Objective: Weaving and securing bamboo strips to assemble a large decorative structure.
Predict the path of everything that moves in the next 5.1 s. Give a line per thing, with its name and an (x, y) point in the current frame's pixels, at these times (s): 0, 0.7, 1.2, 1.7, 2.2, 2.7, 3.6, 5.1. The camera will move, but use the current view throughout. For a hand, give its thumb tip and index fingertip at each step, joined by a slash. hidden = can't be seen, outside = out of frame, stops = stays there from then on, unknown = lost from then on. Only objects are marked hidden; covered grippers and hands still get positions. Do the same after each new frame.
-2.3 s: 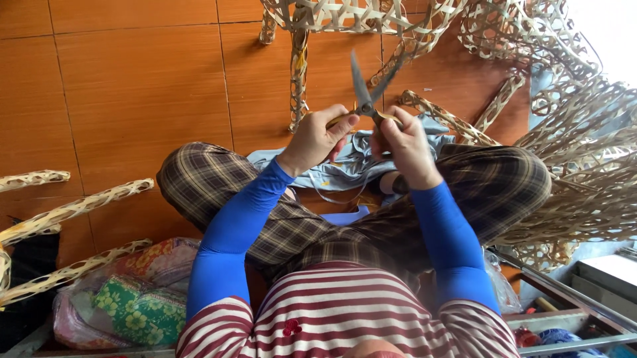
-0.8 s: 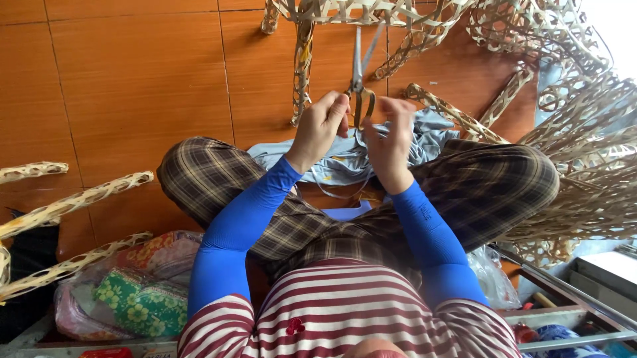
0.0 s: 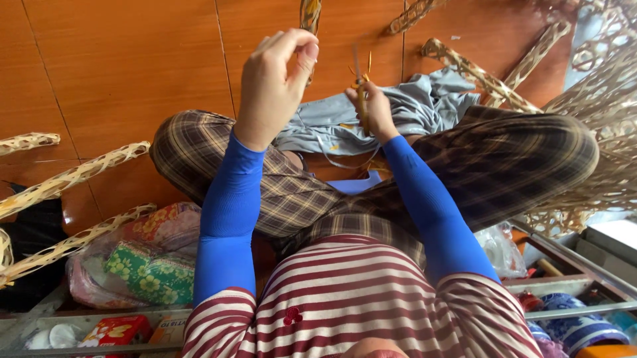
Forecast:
gold-handled scissors: (360, 84) (367, 68) (359, 67) stops
thin white tying strip: (346, 166) (346, 166) (346, 166) (349, 124) (358, 11) outside hidden (317, 56)
woven bamboo animal frame: (311, 15) (311, 15) (311, 15) (311, 15) (311, 15) (311, 15) outside outside
left hand: (318, 46)/(312, 46) (314, 48)/(309, 46) (321, 47)/(314, 45) (329, 64)/(323, 60) outside outside outside outside
right hand: (348, 89)/(356, 94) (350, 72)/(361, 77) (327, 131)/(326, 125) (309, 107)/(309, 109) (400, 30)/(400, 13) outside outside outside

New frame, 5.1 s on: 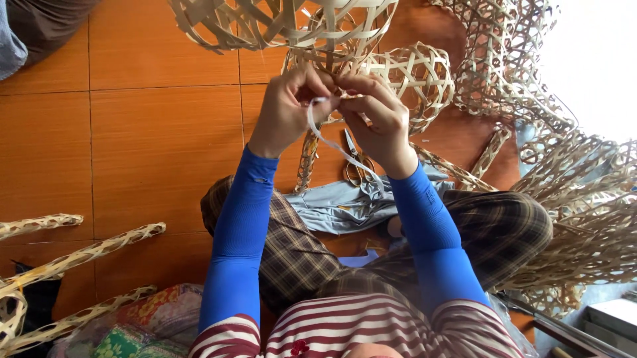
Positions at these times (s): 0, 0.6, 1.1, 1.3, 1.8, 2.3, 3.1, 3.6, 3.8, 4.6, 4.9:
thin white tying strip: (333, 146) (340, 160) (326, 151) (334, 146) (350, 160) (339, 123) (335, 77) (343, 127) (346, 144) (314, 79) (332, 139)
woven bamboo animal frame: (358, 58) (345, 54) (345, 61) (344, 61) (347, 63) (347, 61) (346, 57) (346, 58) (343, 56) (365, 72) (365, 72)
left hand: (334, 98)/(324, 97) (326, 97)/(321, 95) (310, 94)/(301, 100) (326, 102)/(318, 109) (325, 94)/(320, 93) (327, 91)/(321, 87) (325, 86)/(324, 74) (313, 84)/(303, 70) (323, 90)/(310, 80) (321, 87)/(314, 89) (320, 84)/(311, 85)
right hand: (342, 99)/(344, 98) (336, 98)/(333, 88) (344, 85)/(348, 90) (348, 91)/(351, 94) (331, 101)/(336, 95) (335, 107)/(339, 105) (332, 93)/(327, 81) (326, 90)/(323, 83) (325, 86)/(322, 81) (301, 140)/(300, 149) (353, 161)/(360, 159)

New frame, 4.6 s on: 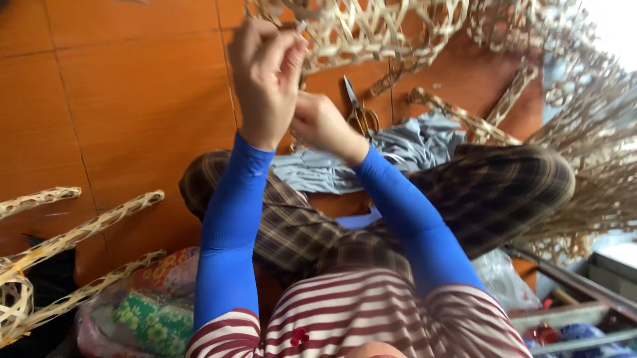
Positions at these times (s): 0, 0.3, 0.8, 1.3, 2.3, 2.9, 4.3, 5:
gold-handled scissors: (356, 105) (356, 105) (362, 94) (359, 102) (379, 123) (298, 119) (350, 159) (344, 175)
thin white tying strip: (301, 28) (358, 71) (379, 42) (358, 49) (287, 139) (265, 169) (309, 127) (364, 205)
woven bamboo animal frame: (358, 25) (358, 25) (358, 25) (358, 25) (358, 25) (358, 25) (358, 25) (322, 33)
left hand: (304, 41)/(296, 44) (302, 36)/(292, 39) (299, 36)/(294, 41) (304, 35)/(298, 37) (305, 41)/(299, 41) (302, 49)/(296, 45) (273, 108)/(268, 110) (275, 88)/(259, 73)
right hand: (289, 105)/(289, 115) (353, 121)/(360, 119) (356, 124)/(365, 104) (351, 101)/(341, 114) (380, 117)/(366, 125) (347, 122)/(323, 95) (347, 172)/(354, 169) (315, 94)/(326, 54)

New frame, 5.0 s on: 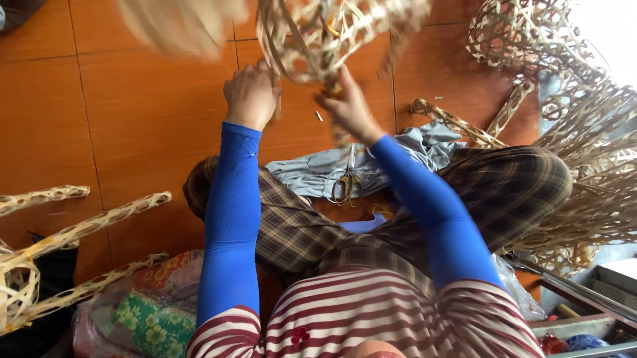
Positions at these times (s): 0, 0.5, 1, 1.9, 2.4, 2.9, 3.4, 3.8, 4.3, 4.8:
thin white tying strip: (351, 159) (351, 159) (351, 159) (365, 189) (373, 146) (390, 109) (371, 72) (426, 76) (455, 88) (437, 106)
woven bamboo animal frame: (323, 30) (352, 55) (354, 73) (347, 66) (347, 66) (347, 66) (347, 66) (341, 37) (364, 29) (351, 41)
left hand: (281, 90)/(266, 75) (301, 82)/(296, 68) (307, 83)/(300, 58) (300, 92)/(282, 89) (359, 150)/(364, 136) (343, 130)/(340, 122) (340, 91)/(337, 90) (346, 71)/(344, 63) (326, 59)/(324, 45) (333, 77)/(333, 62)
right hand: (319, 95)/(330, 57) (368, 85)/(365, 63) (368, 85)/(369, 51) (359, 170)/(363, 167) (395, 155)/(394, 145) (408, 97)/(415, 95) (379, 81)/(390, 84) (367, 74)/(375, 65) (369, 84)/(373, 66) (349, 105)/(350, 92)

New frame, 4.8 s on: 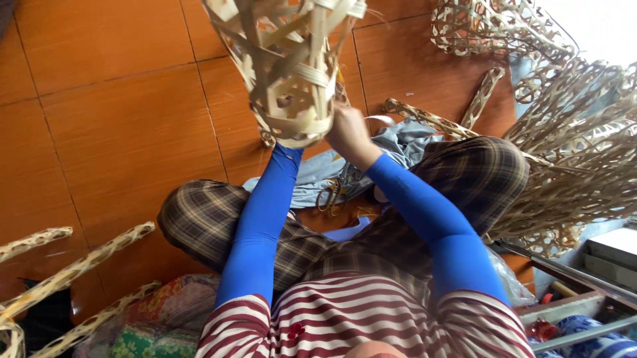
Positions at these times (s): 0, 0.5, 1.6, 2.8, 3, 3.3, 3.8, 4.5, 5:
thin white tying strip: (380, 119) (359, 86) (356, 107) (358, 127) (357, 140) (348, 140) (327, 143) (334, 158) (328, 177)
woven bamboo animal frame: (294, 65) (265, 73) (280, 77) (250, 100) (249, 98) (253, 125) hidden hidden hidden
left hand: (300, 91)/(297, 77) (294, 111)/(292, 99) (301, 94)/(298, 77) (298, 110)/(296, 110) (300, 105)/(299, 103) (312, 101)/(309, 97) (329, 110)/(322, 108) (322, 109)/(317, 106) (330, 128)/(317, 133)
right hand: (318, 117)/(317, 104) (303, 94)/(298, 94) (309, 89)/(304, 87) (315, 105)/(321, 105) (307, 115)/(310, 115) (315, 113)/(313, 111) (334, 112)/(338, 107) (334, 114)/(338, 106) (346, 108)/(358, 108)

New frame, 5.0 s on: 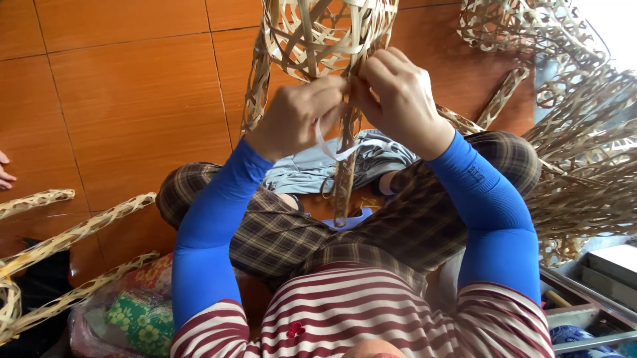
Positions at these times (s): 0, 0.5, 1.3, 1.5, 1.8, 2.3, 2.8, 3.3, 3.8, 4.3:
thin white tying strip: (331, 153) (321, 168) (306, 160) (334, 123) (359, 107) (372, 112) (380, 111) (399, 105) (387, 81) (395, 68)
woven bamboo animal frame: (326, 35) (331, 48) (320, 41) (317, 34) (316, 17) (315, 15) (317, 19) (314, 23) (322, 25) (320, 27)
left hand: (337, 101)/(324, 106) (315, 126)/(326, 123) (299, 111)/(299, 115) (315, 104)/(309, 99) (320, 100)/(321, 87) (323, 94)/(328, 81) (320, 87)/(322, 59) (327, 97)/(319, 83) (313, 96)/(306, 97) (258, 108)/(245, 81)
right hand: (356, 80)/(368, 81) (355, 116)/(357, 111) (346, 123)/(351, 124) (331, 134)/(325, 125) (348, 119)/(333, 115) (334, 105)/(326, 93) (331, 93)/(331, 84) (334, 87)/(329, 87) (346, 67)/(346, 58) (335, 147)/(349, 144)

